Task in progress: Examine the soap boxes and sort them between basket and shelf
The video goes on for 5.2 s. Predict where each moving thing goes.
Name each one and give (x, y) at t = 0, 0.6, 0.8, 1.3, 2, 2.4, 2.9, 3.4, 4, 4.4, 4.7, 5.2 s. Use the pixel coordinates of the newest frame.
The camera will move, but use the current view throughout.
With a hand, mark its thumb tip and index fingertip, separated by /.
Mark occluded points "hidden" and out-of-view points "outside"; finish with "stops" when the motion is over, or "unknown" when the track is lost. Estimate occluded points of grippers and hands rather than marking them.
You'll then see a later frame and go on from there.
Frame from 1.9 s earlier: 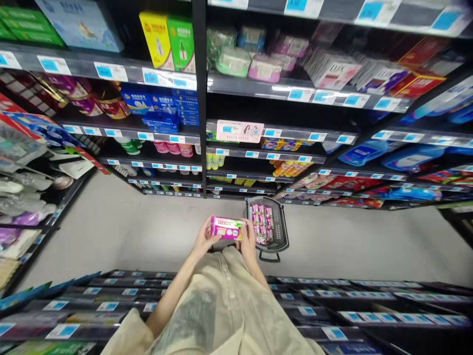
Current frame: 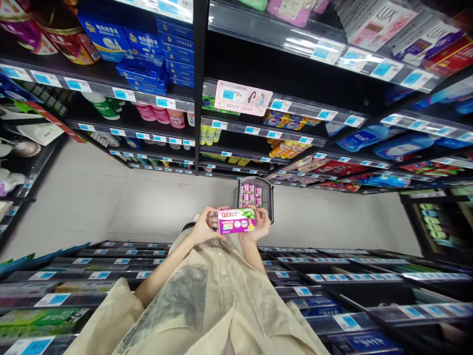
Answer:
purple and white soap pack: (236, 221) (236, 220) (236, 220) (236, 221) (236, 220) (233, 219) (221, 216) (211, 213) stops
left hand: (224, 242)/(216, 214) (228, 239)/(219, 213) (228, 240)/(218, 214) (226, 241)/(216, 215) (228, 236)/(221, 211) (226, 228)/(228, 207) (223, 229)/(218, 207) (211, 223)/(212, 201) (208, 225)/(212, 203) (208, 226)/(208, 203) stops
right hand: (265, 213)/(258, 213) (266, 213)/(259, 214) (266, 213)/(259, 214) (265, 213)/(259, 214) (264, 212)/(259, 214) (260, 212)/(255, 213) (238, 209)/(231, 200) (214, 226)/(225, 199) (216, 232)/(228, 204) stops

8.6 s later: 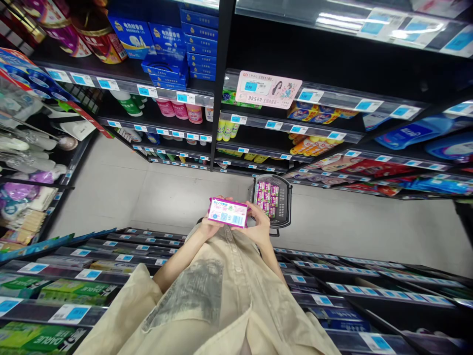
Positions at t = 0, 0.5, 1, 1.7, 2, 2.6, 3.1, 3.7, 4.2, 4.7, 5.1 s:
purple and white soap pack: (228, 213) (228, 212) (228, 212) (228, 212) (227, 212) (229, 210) (228, 216) (253, 220) (253, 220) (246, 213) (247, 213)
left hand: (224, 222)/(224, 199) (224, 221)/(225, 198) (224, 222)/(223, 197) (225, 221)/(225, 199) (225, 221)/(225, 200) (225, 220)/(226, 195) (226, 209)/(225, 194) (242, 234)/(246, 203) (236, 226)/(238, 205) (230, 222)/(225, 203) (231, 223)/(228, 204)
right hand: (231, 227)/(244, 201) (231, 226)/(243, 201) (231, 226)/(244, 201) (231, 226)/(243, 201) (231, 227)/(243, 201) (233, 223)/(245, 198) (236, 220)/(225, 216) (235, 226)/(245, 206) (238, 230)/(248, 207) (244, 225)/(255, 203) (246, 224)/(251, 205)

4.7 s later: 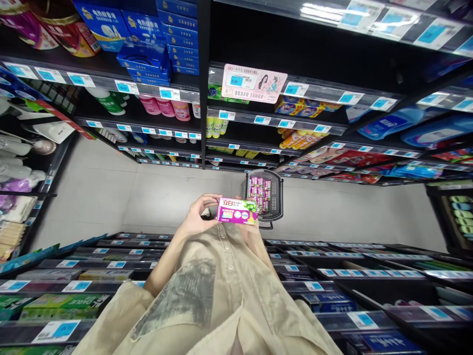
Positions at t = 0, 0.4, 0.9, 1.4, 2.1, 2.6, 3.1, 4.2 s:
purple and white soap pack: (238, 211) (239, 211) (239, 211) (238, 212) (238, 212) (238, 213) (238, 213) (220, 218)
left hand: (222, 222)/(216, 203) (223, 222)/(218, 203) (223, 221)/(220, 205) (222, 221)/(219, 205) (222, 223)/(217, 210) (220, 224)/(216, 213) (220, 222)/(215, 215) (227, 232)/(227, 215)
right hand: (236, 223)/(246, 200) (238, 221)/(243, 202) (238, 222)/(245, 201) (237, 222)/(245, 200) (237, 223)/(246, 201) (238, 224)/(246, 201) (238, 223)/(245, 199) (220, 235)/(230, 201)

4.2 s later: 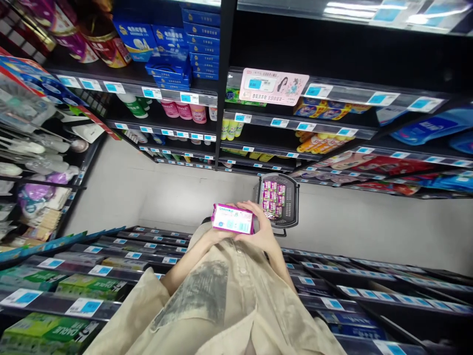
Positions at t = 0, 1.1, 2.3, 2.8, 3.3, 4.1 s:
purple and white soap pack: (233, 219) (229, 214) hidden (331, 182) (314, 172) (265, 166)
left hand: (239, 234)/(240, 217) (230, 220)/(231, 203) unknown
right hand: (232, 236)/(244, 203) (233, 235)/(233, 204) unknown

